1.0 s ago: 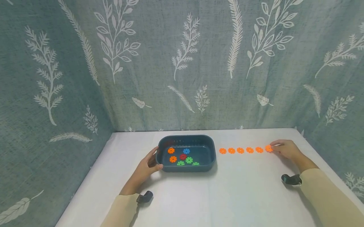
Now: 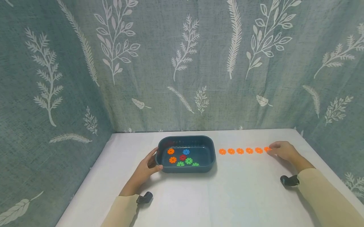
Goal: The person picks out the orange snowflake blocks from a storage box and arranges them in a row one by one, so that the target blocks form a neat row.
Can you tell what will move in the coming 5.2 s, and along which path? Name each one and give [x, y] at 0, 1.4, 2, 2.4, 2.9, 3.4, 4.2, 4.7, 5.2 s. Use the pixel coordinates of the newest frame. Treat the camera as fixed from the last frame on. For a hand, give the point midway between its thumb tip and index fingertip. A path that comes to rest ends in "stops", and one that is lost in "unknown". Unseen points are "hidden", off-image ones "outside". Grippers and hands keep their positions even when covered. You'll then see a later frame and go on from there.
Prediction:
right hand: [264, 149] [263, 146] [241, 138] [220, 137] [197, 141] [184, 147] [168, 156] stops

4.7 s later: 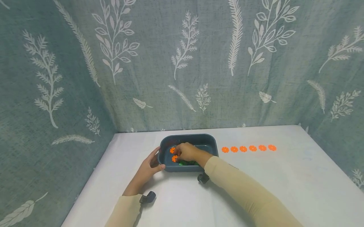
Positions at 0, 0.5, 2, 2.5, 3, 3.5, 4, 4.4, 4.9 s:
orange snowflake block: [175, 159] [175, 158] [187, 157] [197, 150] [208, 146] [219, 144] [232, 142] [242, 142] [253, 142]
right hand: [170, 158] [171, 158] [184, 157] [194, 149] [204, 145] [215, 144] [228, 142] [238, 141] [248, 141]

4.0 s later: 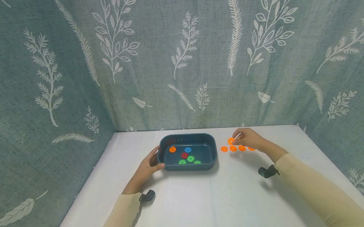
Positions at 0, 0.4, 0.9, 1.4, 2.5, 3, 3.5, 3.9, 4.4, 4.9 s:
orange snowflake block: [231, 141] [241, 141] [251, 141] [261, 142] [279, 143] [282, 143] [280, 145] stops
right hand: [227, 141] [236, 140] [246, 140] [257, 141] [276, 141] [278, 142] [278, 144] [277, 145] [276, 147] [272, 142]

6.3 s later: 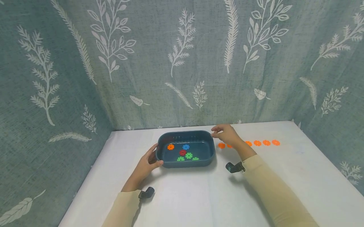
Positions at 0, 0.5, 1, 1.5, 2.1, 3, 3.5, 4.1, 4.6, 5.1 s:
orange snowflake block: [171, 147] [171, 147] [171, 147] [171, 147] [171, 148] [171, 148] [171, 147] [180, 145] [187, 143] [202, 140]
right hand: [206, 132] [187, 134] [172, 137] [165, 142] [166, 147] [167, 148] [167, 147] [175, 144] [183, 142] [197, 139]

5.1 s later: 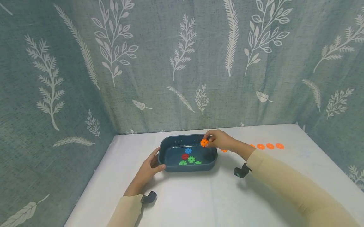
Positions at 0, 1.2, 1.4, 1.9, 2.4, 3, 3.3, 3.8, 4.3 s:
orange snowflake block: [204, 143] [240, 141] [246, 140] [261, 142] [275, 141] [287, 142] [289, 143] [289, 144] hidden
right hand: [200, 142] [235, 141] [241, 140] [256, 140] [270, 140] [283, 141] [286, 142] [287, 143] unknown

